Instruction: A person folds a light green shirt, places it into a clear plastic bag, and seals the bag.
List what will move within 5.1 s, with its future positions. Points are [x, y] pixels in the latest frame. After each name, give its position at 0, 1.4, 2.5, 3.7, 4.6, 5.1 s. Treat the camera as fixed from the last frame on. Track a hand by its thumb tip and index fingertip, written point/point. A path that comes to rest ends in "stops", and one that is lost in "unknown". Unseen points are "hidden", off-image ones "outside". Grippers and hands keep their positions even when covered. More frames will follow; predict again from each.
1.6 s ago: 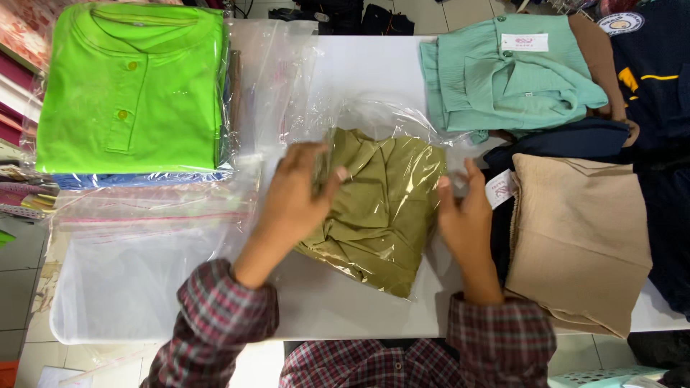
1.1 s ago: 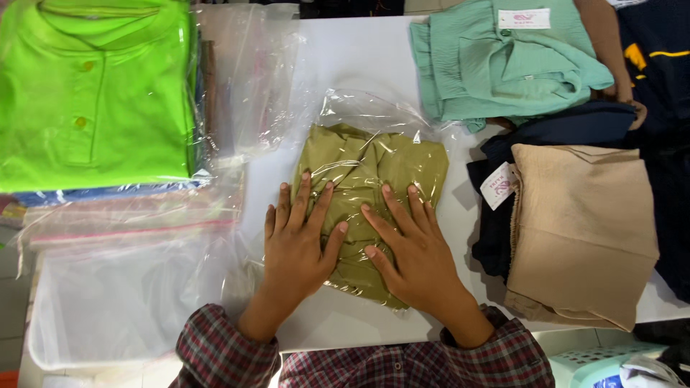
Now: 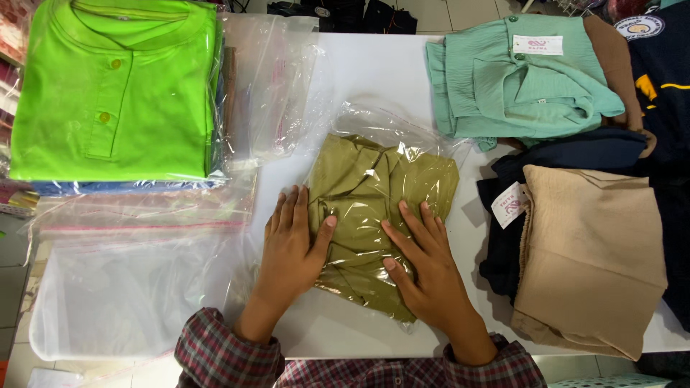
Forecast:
olive green shirt in clear plastic bag: [377, 219] [372, 232] [370, 214] [379, 218] [382, 210] [350, 222]
left hand: [331, 222]/[302, 188] [346, 157]/[331, 157] [290, 137]/[286, 123] [344, 273]/[317, 225] [374, 260]/[342, 211] [283, 232]/[281, 192]
right hand: [387, 261]/[385, 222] [418, 183]/[448, 179] [449, 140]/[442, 143] [436, 272]/[444, 234] [400, 283]/[406, 245] [389, 289]/[390, 255]

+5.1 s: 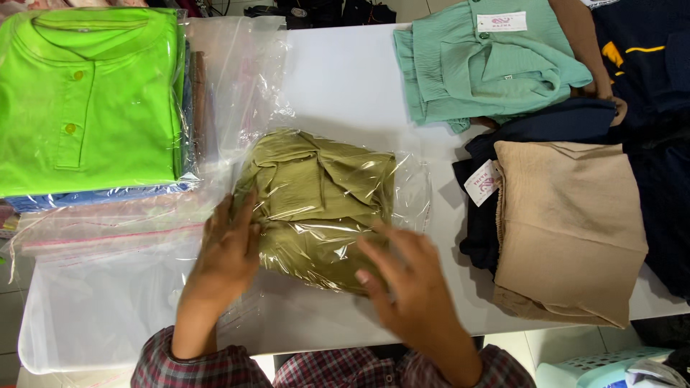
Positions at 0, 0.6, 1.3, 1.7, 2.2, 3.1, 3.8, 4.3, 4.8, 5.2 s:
olive green shirt in clear plastic bag: [321, 210] [362, 194] [351, 180] [347, 181] [362, 187] [364, 187] [368, 190] stops
left hand: [257, 227]/[253, 188] [335, 178]/[326, 133] [374, 262]/[370, 259] [367, 255]/[376, 250] [375, 261]/[382, 260] [395, 272]/[397, 269] [406, 273]/[405, 273] [406, 281]/[406, 275] [409, 282]/[407, 280] [412, 286]/[409, 280]
right hand: [361, 272]/[360, 239] [428, 285]/[417, 288] [409, 277]/[396, 269] [366, 239]/[362, 207] [392, 249]/[417, 202] [368, 186]/[385, 151] [415, 196]/[390, 158] [406, 203]/[369, 176] [344, 191]/[349, 210] [344, 179]/[354, 147]

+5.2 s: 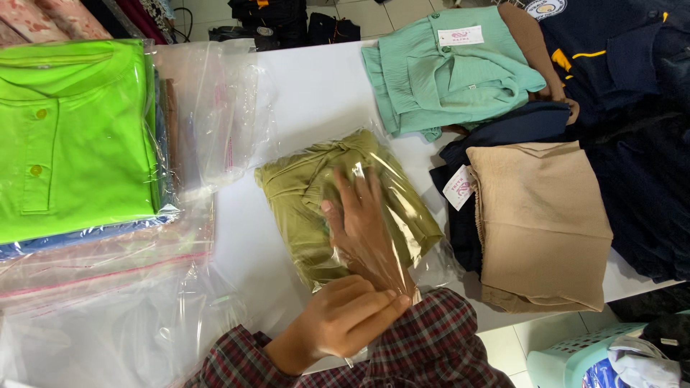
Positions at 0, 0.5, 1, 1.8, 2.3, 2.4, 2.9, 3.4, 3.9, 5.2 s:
olive green shirt in clear plastic bag: [350, 211] [339, 214] [338, 211] [337, 211] [336, 214] [337, 212] [333, 213] [331, 216] stops
left hand: [405, 300]/[401, 295] [405, 300]/[396, 301] [407, 300]/[407, 293] [405, 303]/[405, 298] [405, 302]/[405, 297] [403, 302]/[407, 293] [407, 302]/[401, 301] [405, 307]/[396, 309] [399, 308]/[404, 301] [402, 310]/[404, 304]
right hand: [327, 199]/[334, 166] [310, 199]/[306, 183] [334, 179]/[330, 168] [325, 180]/[351, 141] [303, 184]/[304, 180] [313, 208]/[302, 175] [310, 217]/[331, 221] [371, 266]/[351, 231] [309, 241]/[316, 240] [306, 191]/[330, 154]

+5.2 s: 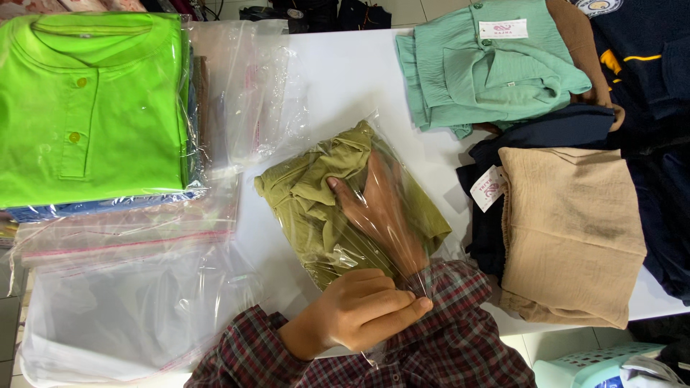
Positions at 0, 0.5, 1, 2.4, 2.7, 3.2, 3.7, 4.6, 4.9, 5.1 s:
olive green shirt in clear plastic bag: [354, 208] [352, 207] [345, 211] [338, 217] [337, 218] [344, 217] [352, 227] [356, 223] [357, 222] [360, 227]
left hand: [422, 305]/[425, 299] [422, 303]/[420, 300] [425, 309]/[421, 306] [426, 309]/[411, 314] [425, 313]/[416, 312] [426, 308]/[415, 310] [395, 235]/[384, 199] [342, 155]/[332, 146] [346, 159]/[327, 120] [389, 188]/[396, 143]
right hand: [331, 178]/[358, 142] [321, 185]/[338, 158] [346, 202]/[341, 207] [300, 203]/[280, 178] [305, 203]/[282, 189] [307, 228]/[286, 198] [381, 289]/[380, 255] [404, 298]/[397, 273] [401, 304]/[407, 295] [437, 319]/[432, 306]

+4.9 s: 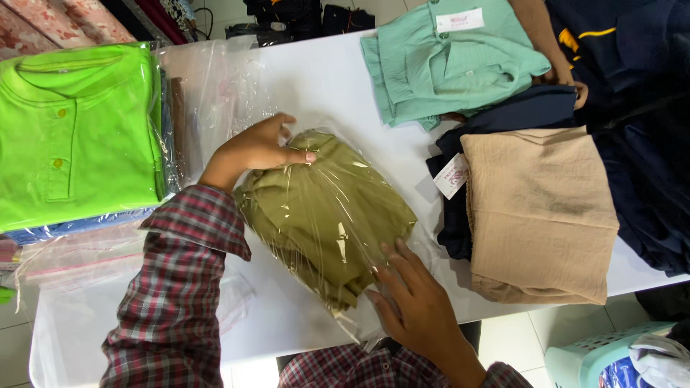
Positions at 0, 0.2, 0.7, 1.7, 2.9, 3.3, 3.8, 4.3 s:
olive green shirt in clear plastic bag: [329, 219] [328, 223] [327, 222] [338, 231] [334, 267] [317, 262] [319, 221] [320, 214]
left hand: [314, 160]/[298, 125] [353, 184]/[359, 140] [382, 241]/[379, 185] [352, 198]/[365, 156] [237, 269]/[270, 256] [288, 227]/[273, 187] [274, 170]/[261, 145] [263, 194]/[246, 169]
right hand: [373, 294]/[380, 285] [406, 305]/[401, 293] [439, 236]/[433, 233] outside/[314, 367] [404, 265]/[409, 253] [343, 264]/[331, 224] [343, 219]/[339, 182] [350, 317]/[347, 284]

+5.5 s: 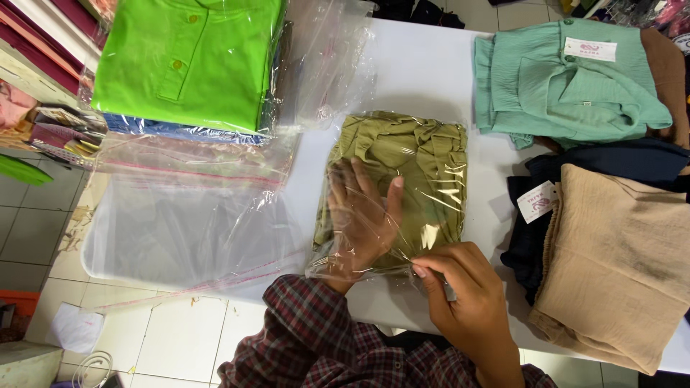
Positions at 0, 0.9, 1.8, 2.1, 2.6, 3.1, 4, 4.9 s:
olive green shirt in clear plastic bag: [394, 194] [389, 197] [392, 186] [386, 181] [386, 177] [382, 177] [389, 176] [392, 175]
left hand: [402, 187]/[351, 161] [435, 194]/[429, 174] [465, 161]/[468, 141] [426, 151]/[416, 125] [439, 176]/[448, 128] [427, 167]/[441, 134] [463, 186]/[467, 152] [437, 168]/[424, 131]
right hand: [422, 265]/[413, 262] [473, 207]/[483, 192] [497, 143]/[467, 146] [491, 138]/[465, 119] [496, 140]/[455, 110] [444, 147]/[442, 151] [451, 124]/[465, 118] [467, 119]/[469, 109]

